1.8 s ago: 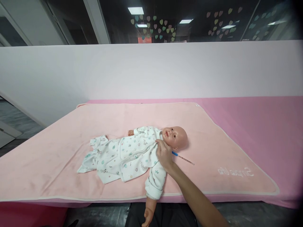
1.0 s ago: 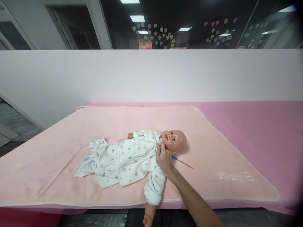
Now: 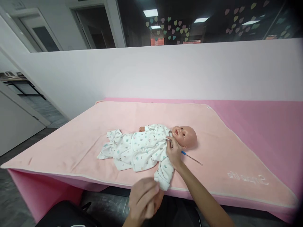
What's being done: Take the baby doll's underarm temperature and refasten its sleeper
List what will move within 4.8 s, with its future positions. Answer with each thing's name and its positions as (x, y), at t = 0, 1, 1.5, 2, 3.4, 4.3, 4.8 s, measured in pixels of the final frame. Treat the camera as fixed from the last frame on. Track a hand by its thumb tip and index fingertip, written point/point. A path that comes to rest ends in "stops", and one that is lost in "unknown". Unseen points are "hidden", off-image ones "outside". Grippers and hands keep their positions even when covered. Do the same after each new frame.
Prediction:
left hand: (152, 185)/(160, 179) (165, 141)/(166, 139) (158, 147)/(159, 143) (159, 146)/(160, 142) (165, 140)/(168, 139) stops

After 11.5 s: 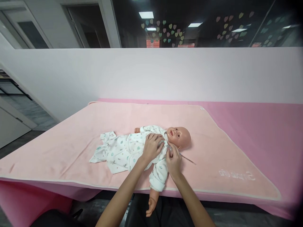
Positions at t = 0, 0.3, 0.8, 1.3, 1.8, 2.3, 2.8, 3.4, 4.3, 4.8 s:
left hand: (163, 142)/(165, 140) (162, 144)/(163, 143) (159, 145)/(161, 142) (145, 152)/(143, 149) (133, 153)/(134, 152) (164, 145)/(168, 140) (162, 145)/(164, 140) (159, 147)/(160, 142) (151, 150)/(153, 148) (152, 152)/(151, 151)
right hand: (169, 149)/(167, 143) (166, 148)/(165, 143) (165, 145)/(161, 142) (166, 145)/(164, 143) (166, 145)/(164, 142) (167, 145)/(165, 142) (166, 145)/(164, 143) (168, 148)/(165, 145) (156, 151)/(153, 146) (156, 150)/(154, 148)

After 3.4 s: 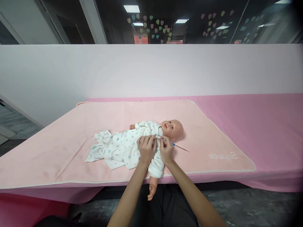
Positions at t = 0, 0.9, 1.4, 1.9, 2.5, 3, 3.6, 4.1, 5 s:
left hand: (155, 140)/(155, 135) (147, 143)/(149, 141) (148, 145)/(148, 144) (140, 148)/(140, 144) (139, 149)/(141, 147) (141, 149)/(142, 145) (150, 137)/(151, 133) (144, 120)/(144, 122) (153, 135)/(152, 130)
right hand: (163, 139)/(160, 138) (152, 143)/(148, 140) (152, 143)/(150, 142) (155, 143)/(151, 139) (153, 148)/(150, 141) (154, 146)/(152, 143) (183, 147)/(182, 143) (187, 151)/(186, 150) (161, 129)/(158, 131)

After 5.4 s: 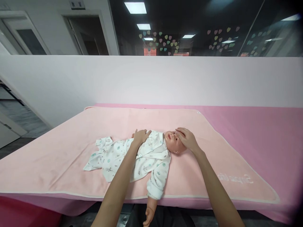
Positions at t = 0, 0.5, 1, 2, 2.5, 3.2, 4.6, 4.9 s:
left hand: (151, 131)/(147, 135) (150, 132)/(145, 135) (149, 132)/(146, 134) (151, 132)/(152, 131) (162, 144)/(162, 145) (159, 142)/(161, 140) (158, 143)/(160, 142) (157, 144)/(158, 144)
right hand: (176, 133)/(174, 131) (185, 131)/(181, 129) (185, 131)/(179, 131) (162, 136)/(160, 136) (203, 168)/(202, 166) (161, 145)/(159, 141) (161, 145)/(158, 143) (159, 148)/(157, 144)

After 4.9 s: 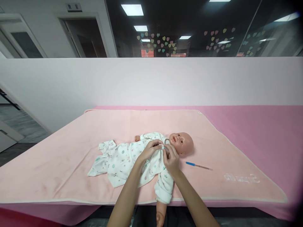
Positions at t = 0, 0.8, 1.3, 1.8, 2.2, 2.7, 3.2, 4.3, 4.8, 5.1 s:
left hand: (163, 146)/(164, 146) (153, 154)/(155, 151) (152, 153)/(153, 150) (153, 153)/(154, 150) (154, 153)/(154, 152) (154, 154)/(154, 151) (153, 155)/(155, 153) (146, 160)/(146, 154) (139, 162)/(143, 156) (141, 162)/(144, 157)
right hand: (165, 150)/(163, 146) (157, 153)/(152, 150) (156, 151)/(153, 151) (157, 150)/(154, 150) (158, 151)/(155, 150) (157, 151)/(154, 150) (156, 152)/(154, 151) (159, 153)/(154, 150) (147, 160)/(145, 157) (147, 159)/(146, 159)

